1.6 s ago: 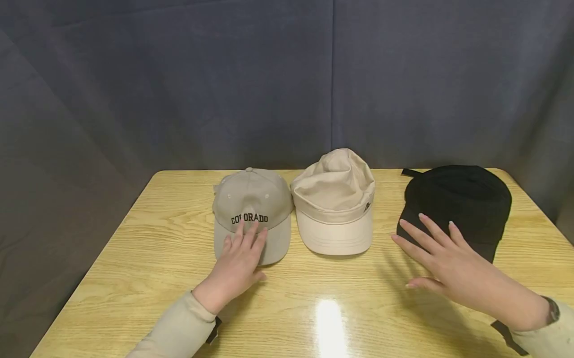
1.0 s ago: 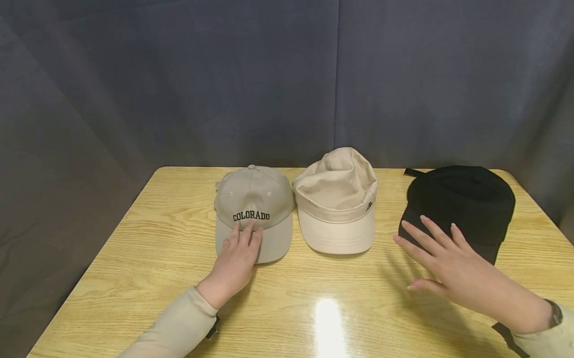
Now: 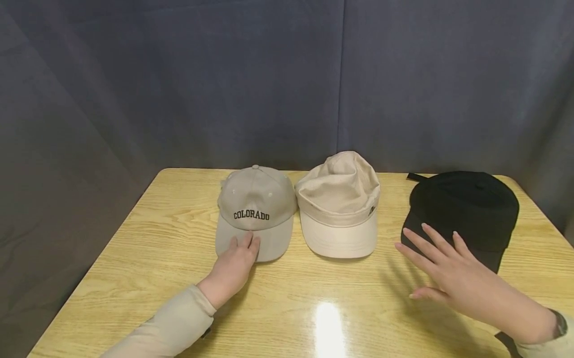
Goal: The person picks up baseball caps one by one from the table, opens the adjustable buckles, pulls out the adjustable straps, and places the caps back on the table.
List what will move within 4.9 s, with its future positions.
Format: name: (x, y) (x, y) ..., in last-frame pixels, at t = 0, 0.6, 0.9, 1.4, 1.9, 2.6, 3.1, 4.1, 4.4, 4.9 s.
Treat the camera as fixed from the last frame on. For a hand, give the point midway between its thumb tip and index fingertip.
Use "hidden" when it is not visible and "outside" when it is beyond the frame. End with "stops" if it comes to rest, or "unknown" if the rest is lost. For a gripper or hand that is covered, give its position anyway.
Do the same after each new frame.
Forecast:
beige Colorado baseball cap: (256, 211) (250, 199) (247, 186) (246, 175) (249, 176) (255, 177) (260, 181) (278, 189) (284, 191) (294, 198)
left hand: (254, 243) (241, 234) (233, 226) (231, 219) (232, 219) (237, 223) (240, 226) (253, 236) (256, 239) (262, 244)
right hand: (396, 265) (394, 265) (393, 265) (392, 264) (390, 264) (389, 262) (388, 260) (388, 249) (387, 246) (379, 239)

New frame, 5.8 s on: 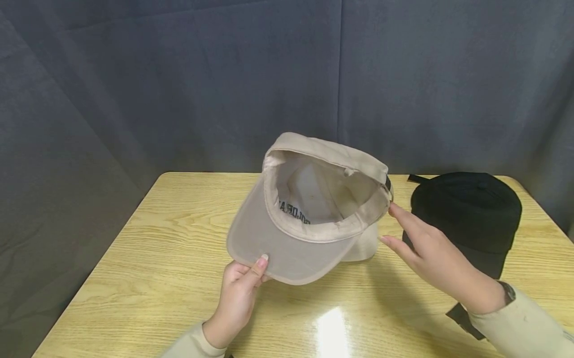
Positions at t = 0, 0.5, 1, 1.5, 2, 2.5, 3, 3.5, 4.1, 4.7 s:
beige Colorado baseball cap: (310, 205) (327, 206) (349, 214) (364, 219) (396, 228) (384, 236) (383, 249) (379, 255) (378, 261) (376, 264)
left hand: (272, 254) (283, 258) (304, 268) (316, 275) (313, 267) (307, 253) (303, 243) (319, 229) (354, 213) (368, 206)
right hand: (380, 220) (387, 207) (418, 201) (438, 186) (428, 180) (421, 182) (416, 184) (415, 189) (408, 191) (404, 192)

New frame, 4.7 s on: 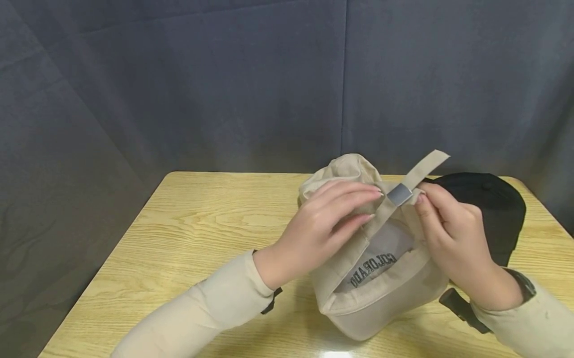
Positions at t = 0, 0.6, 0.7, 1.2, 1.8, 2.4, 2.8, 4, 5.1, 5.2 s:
beige Colorado baseball cap: (378, 262) (375, 262) (374, 263) (372, 271) (374, 278) (373, 277) (374, 265) (352, 252) (352, 264) (353, 265)
left hand: (371, 205) (382, 197) (384, 197) (388, 206) (382, 212) (377, 212) (367, 207) (353, 195) (351, 200) (350, 200)
right hand: (406, 191) (399, 193) (398, 194) (393, 201) (389, 209) (385, 205) (388, 201) (389, 197) (390, 204) (391, 205)

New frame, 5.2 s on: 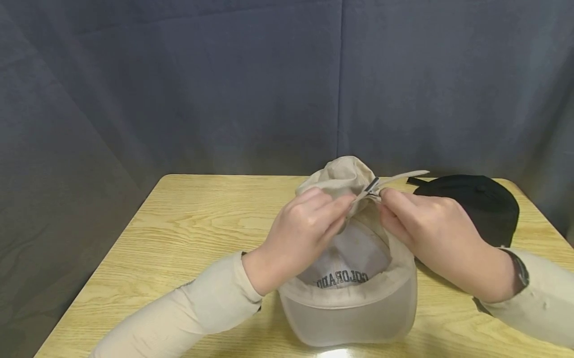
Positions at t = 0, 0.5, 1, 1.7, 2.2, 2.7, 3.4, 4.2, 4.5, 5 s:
beige Colorado baseball cap: (350, 268) (352, 267) (354, 267) (354, 268) (356, 271) (356, 269) (356, 264) (358, 259) stops
left hand: (347, 203) (345, 201) (344, 202) (342, 202) (342, 205) (342, 206) (338, 200) stops
right hand: (388, 208) (389, 206) (391, 206) (393, 205) (395, 207) (397, 207) (402, 201) (406, 199) (407, 198) (411, 199)

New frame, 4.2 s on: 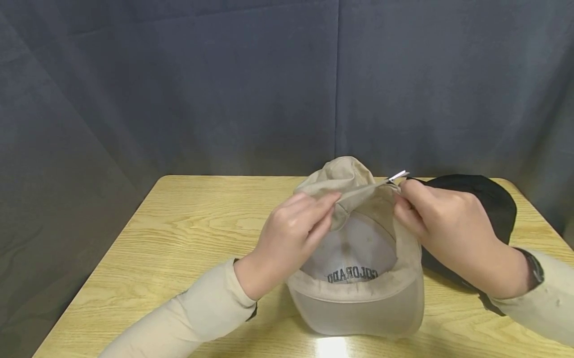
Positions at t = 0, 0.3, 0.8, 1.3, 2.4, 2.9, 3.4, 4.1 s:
beige Colorado baseball cap: (357, 261) (358, 260) (361, 259) (364, 256) (367, 237) (368, 235) (364, 231) (355, 221)
left hand: (334, 201) (334, 201) (332, 202) (328, 202) (326, 211) (308, 213) (301, 217) (298, 211)
right hand: (404, 200) (406, 199) (410, 200) (414, 198) (416, 185) (424, 185) (426, 183) (413, 190)

